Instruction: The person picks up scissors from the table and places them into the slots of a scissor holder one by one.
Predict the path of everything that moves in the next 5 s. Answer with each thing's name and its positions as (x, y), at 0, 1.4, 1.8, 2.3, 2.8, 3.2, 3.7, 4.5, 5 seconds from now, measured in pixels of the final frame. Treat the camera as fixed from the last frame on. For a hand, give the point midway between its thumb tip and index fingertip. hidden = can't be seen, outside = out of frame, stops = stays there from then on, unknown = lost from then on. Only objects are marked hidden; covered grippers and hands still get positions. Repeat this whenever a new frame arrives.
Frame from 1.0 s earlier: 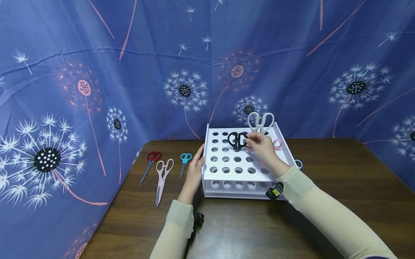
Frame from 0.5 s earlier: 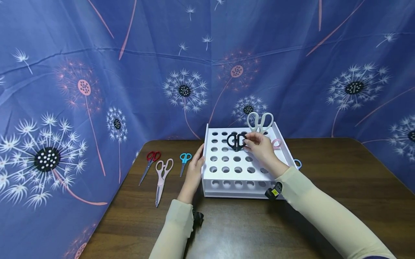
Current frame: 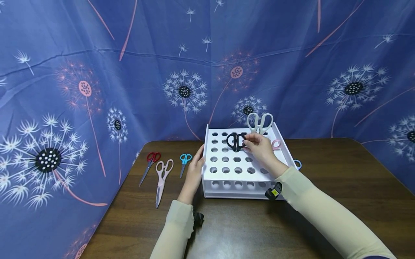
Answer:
right hand: (249, 140) (252, 133) (265, 122) (293, 118) (305, 125) (307, 129) (308, 135) (308, 142) (305, 146)

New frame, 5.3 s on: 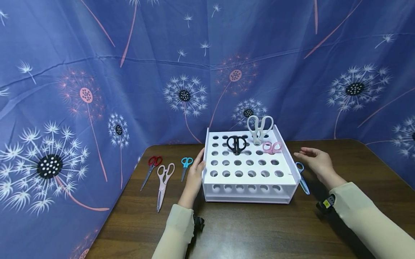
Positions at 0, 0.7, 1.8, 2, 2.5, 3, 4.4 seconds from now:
right hand: (304, 151) (303, 157) (305, 166) (305, 167) (305, 168) (306, 168) (311, 162)

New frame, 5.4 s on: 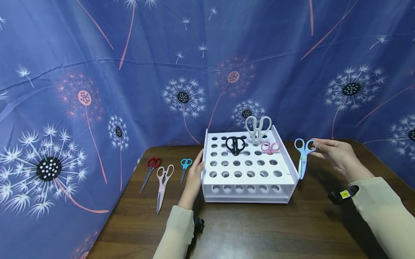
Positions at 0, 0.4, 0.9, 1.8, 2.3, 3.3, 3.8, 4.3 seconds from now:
light blue scissors: (304, 156) (305, 151) (307, 146) (297, 139) (288, 141) (276, 146) (272, 151) (270, 156)

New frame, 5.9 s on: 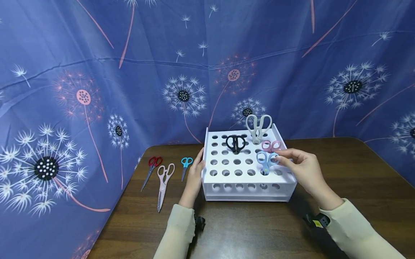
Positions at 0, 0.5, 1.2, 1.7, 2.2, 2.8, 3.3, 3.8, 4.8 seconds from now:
right hand: (281, 156) (281, 159) (279, 163) (278, 164) (279, 165) (277, 166) (276, 162) (277, 155) (292, 139)

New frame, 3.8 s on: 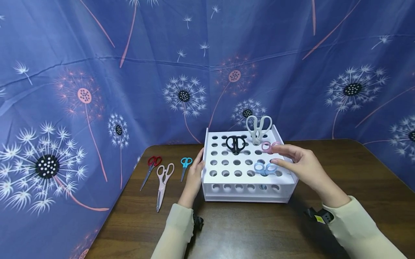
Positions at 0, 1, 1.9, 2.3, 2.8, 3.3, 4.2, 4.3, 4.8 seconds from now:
right hand: (276, 156) (292, 141) (302, 136) (305, 135) (302, 135) (298, 137) (289, 141) (289, 142) (286, 144)

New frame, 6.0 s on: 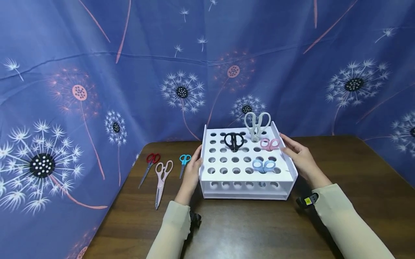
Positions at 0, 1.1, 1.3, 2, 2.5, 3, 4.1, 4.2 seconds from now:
left hand: (205, 152) (206, 152) (205, 152) (197, 151) (189, 152) (177, 152) (158, 154) (157, 154)

